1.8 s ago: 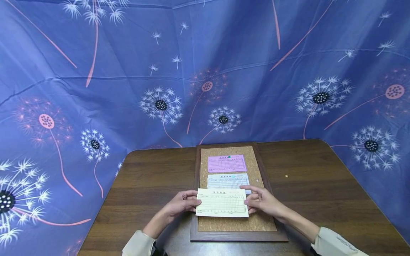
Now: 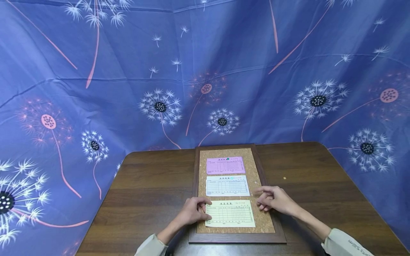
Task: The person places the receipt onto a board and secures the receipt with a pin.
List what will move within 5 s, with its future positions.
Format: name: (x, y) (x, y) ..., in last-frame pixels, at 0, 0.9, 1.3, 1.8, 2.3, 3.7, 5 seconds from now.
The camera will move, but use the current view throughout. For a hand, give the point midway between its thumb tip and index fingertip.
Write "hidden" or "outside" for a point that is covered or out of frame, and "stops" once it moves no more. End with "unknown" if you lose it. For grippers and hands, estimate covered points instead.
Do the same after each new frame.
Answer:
right hand: (261, 198) (292, 170) (294, 177) (289, 179) (293, 181) (286, 187) (284, 186)

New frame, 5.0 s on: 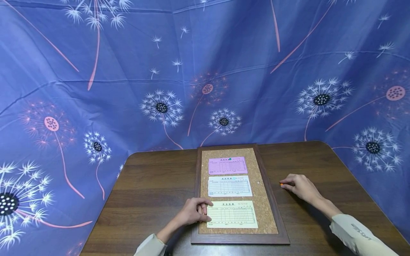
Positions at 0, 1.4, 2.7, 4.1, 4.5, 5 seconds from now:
small orange push pin: (281, 184) (257, 191) (234, 203) stops
right hand: (287, 186) (262, 193) (239, 205) stops

